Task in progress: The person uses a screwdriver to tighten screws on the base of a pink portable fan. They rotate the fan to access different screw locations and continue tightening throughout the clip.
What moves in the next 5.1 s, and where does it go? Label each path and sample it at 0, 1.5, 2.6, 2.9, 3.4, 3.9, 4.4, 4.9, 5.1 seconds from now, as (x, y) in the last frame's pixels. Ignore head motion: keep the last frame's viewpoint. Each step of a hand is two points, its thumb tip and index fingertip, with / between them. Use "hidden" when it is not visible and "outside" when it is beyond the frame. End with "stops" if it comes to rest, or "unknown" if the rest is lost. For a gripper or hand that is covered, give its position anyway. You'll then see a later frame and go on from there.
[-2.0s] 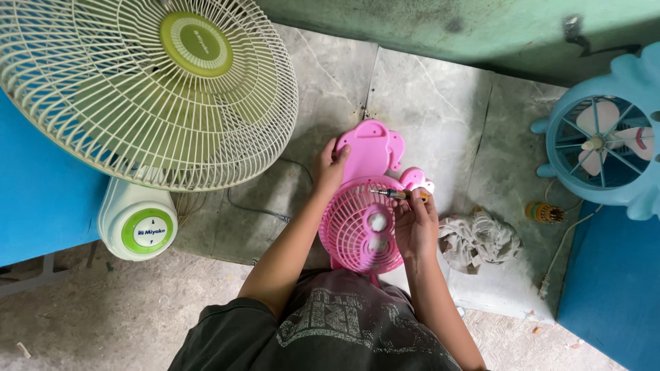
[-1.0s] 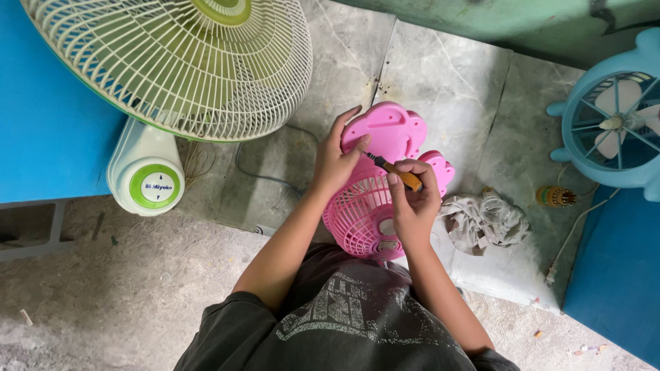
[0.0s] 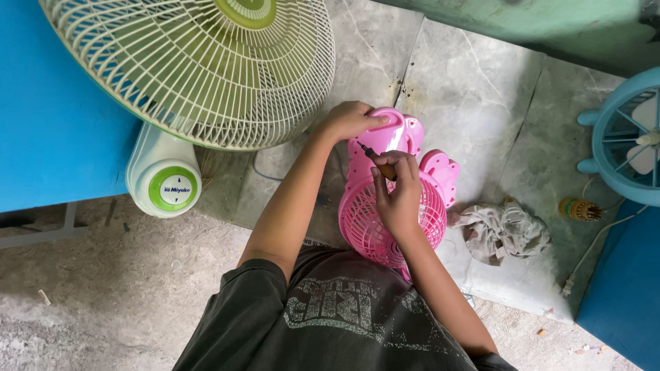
orange-handled screwdriver: (378, 162) (378, 156) (372, 150) (372, 149) (380, 149) (382, 148) (377, 152) (373, 155) (381, 152)
left hand: (387, 121)/(374, 125) (369, 154)/(378, 112) (363, 153)/(378, 110) (365, 154)/(377, 113) stops
right hand: (375, 168)/(382, 161) (375, 166)/(380, 156) (372, 166)/(370, 156) (373, 170)/(366, 161) (376, 158)/(392, 149) (387, 163)/(385, 148) (372, 162)/(389, 156) (372, 174)/(371, 162) (386, 169)/(387, 156)

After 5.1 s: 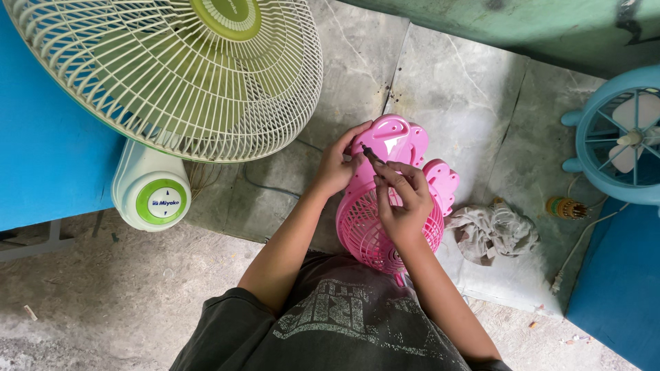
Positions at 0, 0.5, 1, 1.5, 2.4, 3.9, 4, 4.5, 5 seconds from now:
right hand: (380, 177)/(381, 165) (379, 181)/(376, 172) (373, 178)/(379, 165) (372, 185)/(368, 174) (380, 177)/(383, 166) (376, 184)/(383, 170) stops

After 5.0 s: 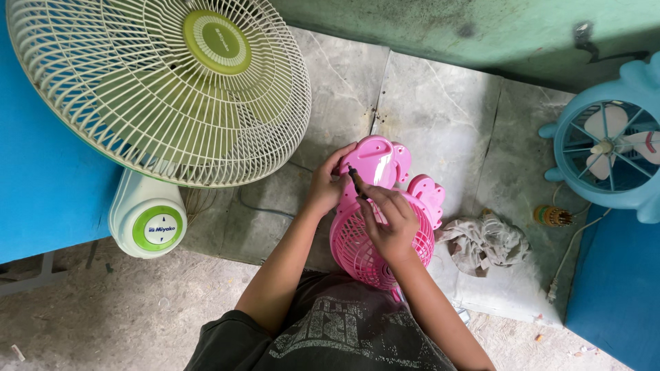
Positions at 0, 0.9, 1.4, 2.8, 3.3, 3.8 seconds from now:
left hand: (349, 178)/(354, 147) (351, 179)/(355, 148) (350, 174)/(356, 146) (346, 162)/(357, 148) stops

